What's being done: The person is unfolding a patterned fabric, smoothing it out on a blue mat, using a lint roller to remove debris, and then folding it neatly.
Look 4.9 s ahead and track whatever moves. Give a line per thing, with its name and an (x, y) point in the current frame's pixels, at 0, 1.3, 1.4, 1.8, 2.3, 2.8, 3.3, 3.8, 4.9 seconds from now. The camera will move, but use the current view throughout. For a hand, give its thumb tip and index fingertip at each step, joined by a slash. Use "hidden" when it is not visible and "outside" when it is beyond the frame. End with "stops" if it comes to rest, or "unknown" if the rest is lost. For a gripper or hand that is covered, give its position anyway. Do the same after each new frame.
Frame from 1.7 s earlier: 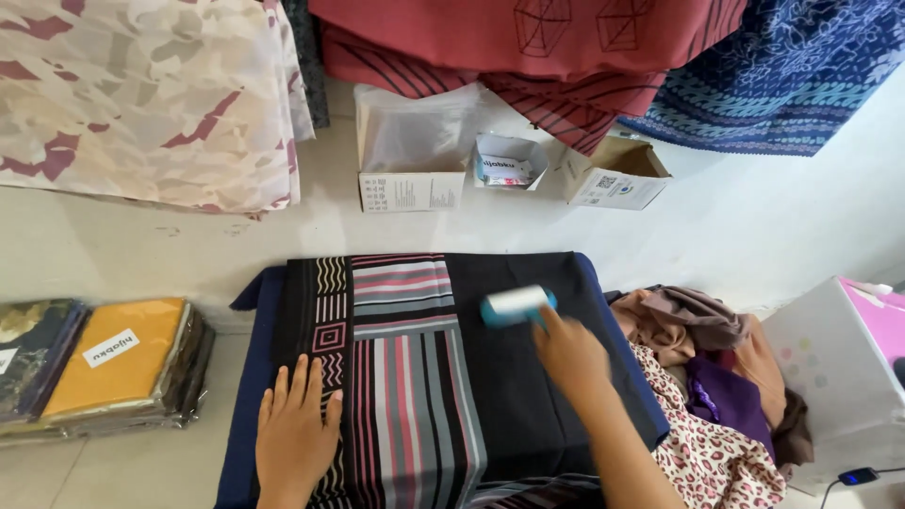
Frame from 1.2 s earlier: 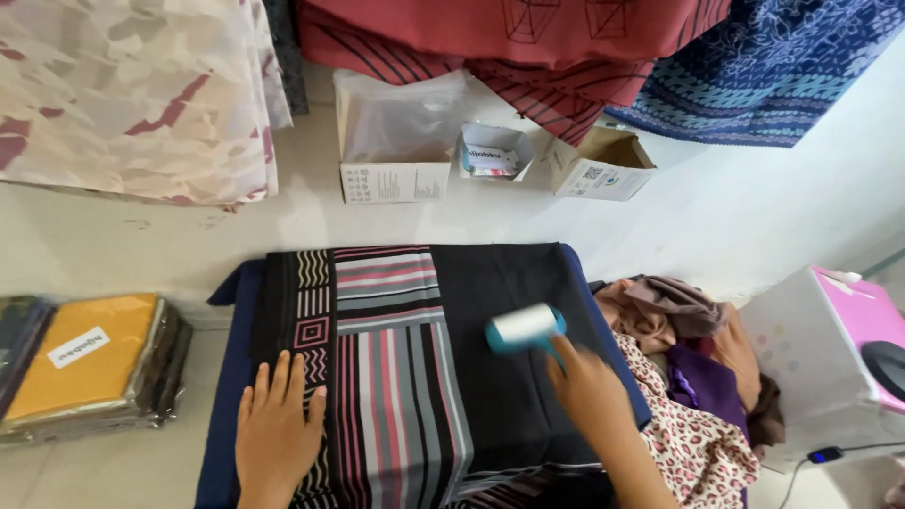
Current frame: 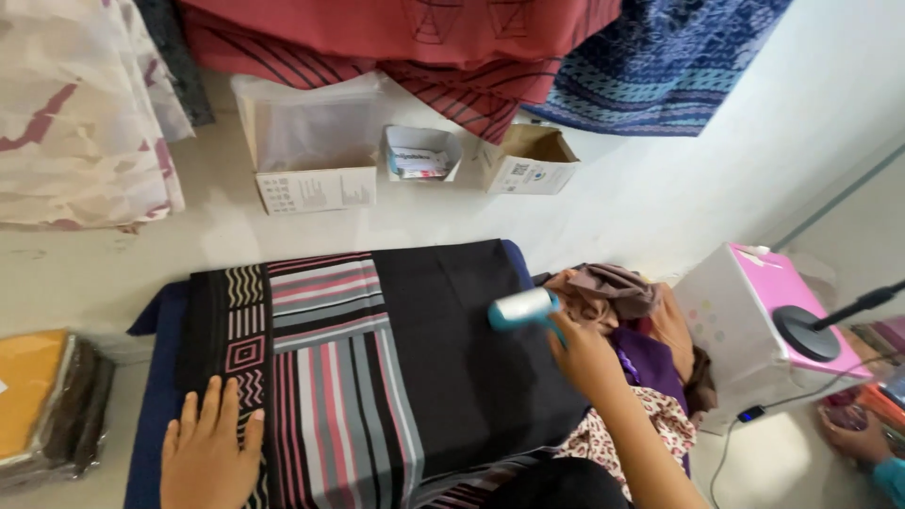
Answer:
teal lint roller: (529, 310) (572, 145) (561, 158) stops
black fabric with pink and grey stripes: (375, 379) (375, 379) (375, 379) (375, 379) (375, 379) (377, 397) (384, 400) (388, 411) (364, 369)
right hand: (551, 338)/(550, 315) (609, 121)/(607, 126) (644, 167)/(627, 174) (629, 385)/(619, 393) (577, 422)/(587, 408) (556, 440)/(565, 444) (562, 446)/(566, 442) (598, 443)/(597, 449) (500, 264)/(511, 274)

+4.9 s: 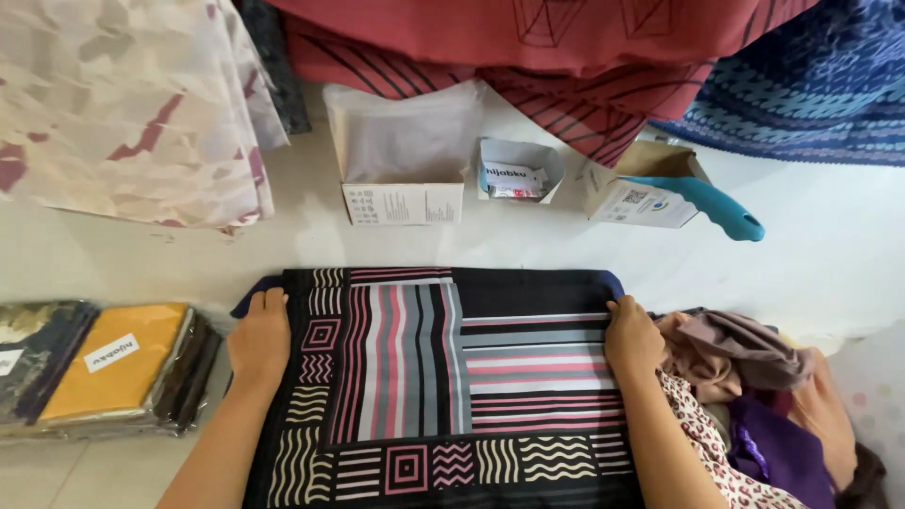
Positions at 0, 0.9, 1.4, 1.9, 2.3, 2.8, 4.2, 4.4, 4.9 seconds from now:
teal lint roller: (696, 195) (730, 167) (410, 455) (439, 425) (682, 459) (392, 397) (587, 333) (632, 340) (688, 170)
black fabric with pink and grey stripes: (452, 389) (457, 408) stops
left hand: (283, 297)/(274, 302) (241, 424)/(234, 402) (262, 428)/(250, 412) (260, 423)/(263, 406) (263, 430)/(262, 401) (326, 400)/(316, 362) (325, 402)/(315, 365) (324, 404)/(315, 365) (338, 393)/(328, 361)
right hand: (610, 302)/(621, 315) (774, 224)/(782, 197) (456, 462)/(430, 451) (504, 431)/(466, 423) (779, 490)/(712, 448) (465, 391)/(420, 373) (639, 334)/(602, 317) (688, 344)/(646, 324) (746, 214)/(742, 182)

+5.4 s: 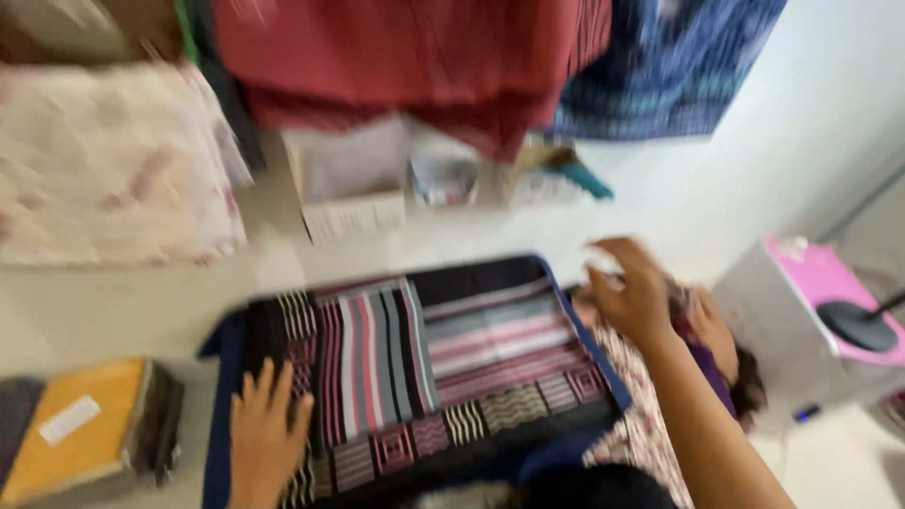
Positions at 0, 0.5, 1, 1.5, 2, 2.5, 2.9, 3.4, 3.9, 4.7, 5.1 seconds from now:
black fabric with pink and grey stripes: (421, 375) (421, 375) (418, 368) (416, 367) (412, 366) (414, 366) (416, 369) (444, 468) (422, 415) (418, 411) (400, 379)
left hand: (311, 403)/(289, 369) outside/(276, 499) outside/(267, 490) (260, 477)/(264, 485) outside/(273, 500) (273, 501)/(263, 489) (251, 473)/(251, 453) (226, 450)/(227, 444) (251, 444)/(246, 436) (205, 360)/(195, 368) (235, 328)/(224, 337)
right hand: (587, 272)/(583, 253) (629, 441)/(595, 412) (609, 383)/(605, 383) (597, 366)/(596, 372) (595, 367)/(591, 361) (597, 368)/(593, 371) (604, 375)/(603, 372) (598, 373)/(602, 359) (557, 368)/(560, 360) (573, 306)/(577, 301) (515, 287)/(520, 287)

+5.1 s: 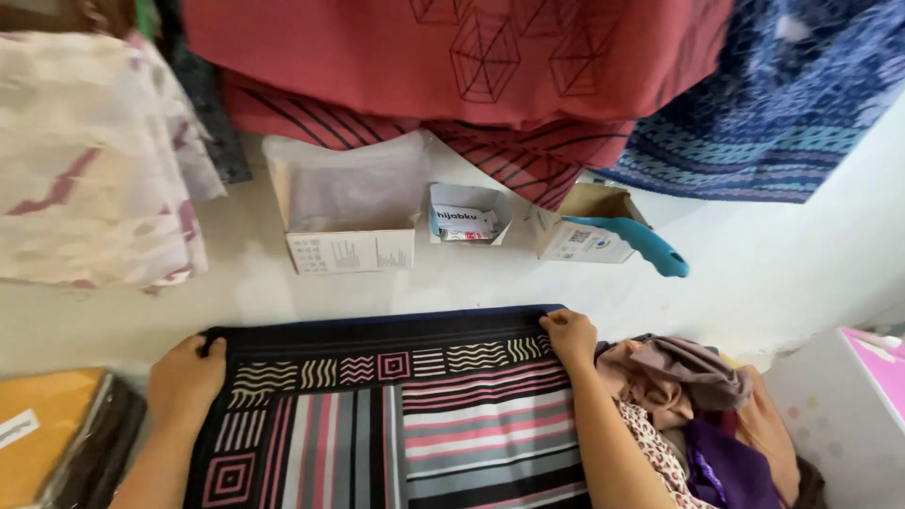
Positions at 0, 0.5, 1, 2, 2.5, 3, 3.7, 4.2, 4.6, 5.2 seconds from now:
black fabric with pink and grey stripes: (399, 421) (404, 410) (402, 400) (410, 405) (401, 431) outside hidden outside (421, 418) (423, 452)
left hand: (217, 342)/(205, 349) (219, 336)/(205, 335) (216, 334)/(209, 332) (232, 341)/(225, 328) (199, 347)/(200, 342) outside unknown
right hand: (544, 320)/(549, 320) (548, 309)/(553, 306) (556, 305)/(565, 308) (560, 315)/(566, 313) (567, 318)/(561, 309) (810, 318)/(822, 305) outside (670, 337)/(653, 325) (548, 324)/(555, 318) (413, 391)/(419, 343)

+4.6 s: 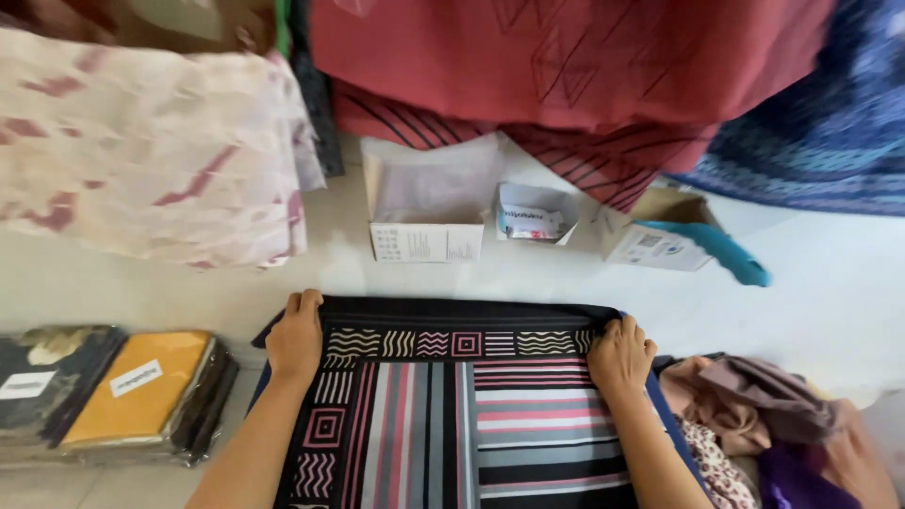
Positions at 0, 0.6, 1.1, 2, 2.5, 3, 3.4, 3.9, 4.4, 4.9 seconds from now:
teal lint roller: (711, 246) (711, 246) (711, 246) (395, 505) (311, 362) (452, 477) (383, 323) outside (460, 320) outside
black fabric with pink and grey stripes: (470, 413) (460, 452) stops
left hand: (310, 307)/(315, 303) (407, 373)/(399, 341) (346, 375)/(337, 337) (193, 433)/(196, 410) (173, 435)/(180, 414) (332, 441)/(310, 406) (335, 443)/(312, 407) (341, 449)/(317, 410) (335, 448)/(312, 409) (334, 453)/(311, 413)
right hand: (603, 338)/(610, 333) (465, 383)/(474, 340) (663, 352)/(665, 330) outside/(435, 498) (336, 393)/(334, 363) (477, 502)/(470, 456) (393, 352)/(398, 326) outside (468, 353)/(475, 328) outside

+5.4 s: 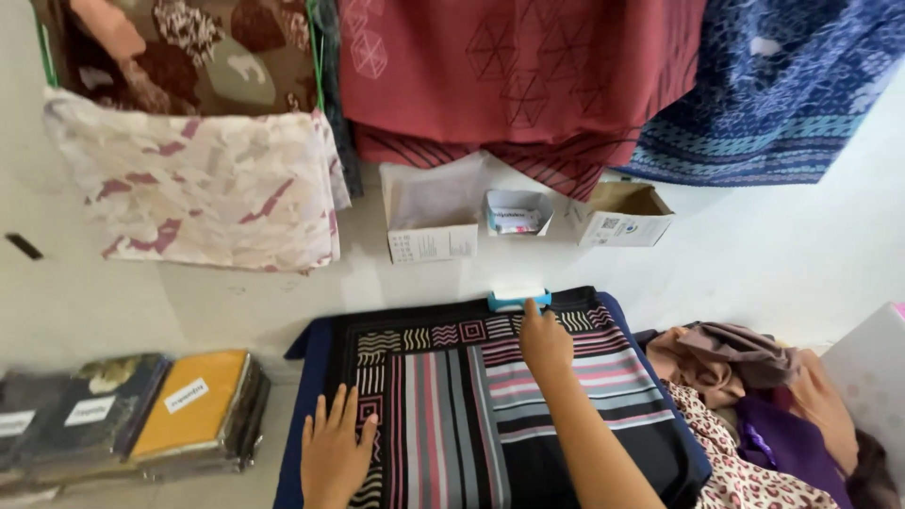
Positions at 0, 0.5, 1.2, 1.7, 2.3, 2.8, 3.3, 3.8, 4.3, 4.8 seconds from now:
teal lint roller: (520, 300) (613, 492) (557, 322) (667, 464) (600, 300) (666, 193) (648, 230) stops
black fabric with pink and grey stripes: (488, 407) (488, 407) (488, 407) (488, 407) (488, 407) (488, 407) (488, 407) (463, 390) (460, 400) (483, 459)
right hand: (530, 328)/(532, 308) outside/(646, 502) (573, 355)/(576, 333) outside/(702, 482) (621, 316)/(621, 296) (715, 228)/(714, 200) (735, 218)/(721, 216) (576, 306)/(592, 305) (578, 312)/(584, 313) (701, 422)/(694, 407)

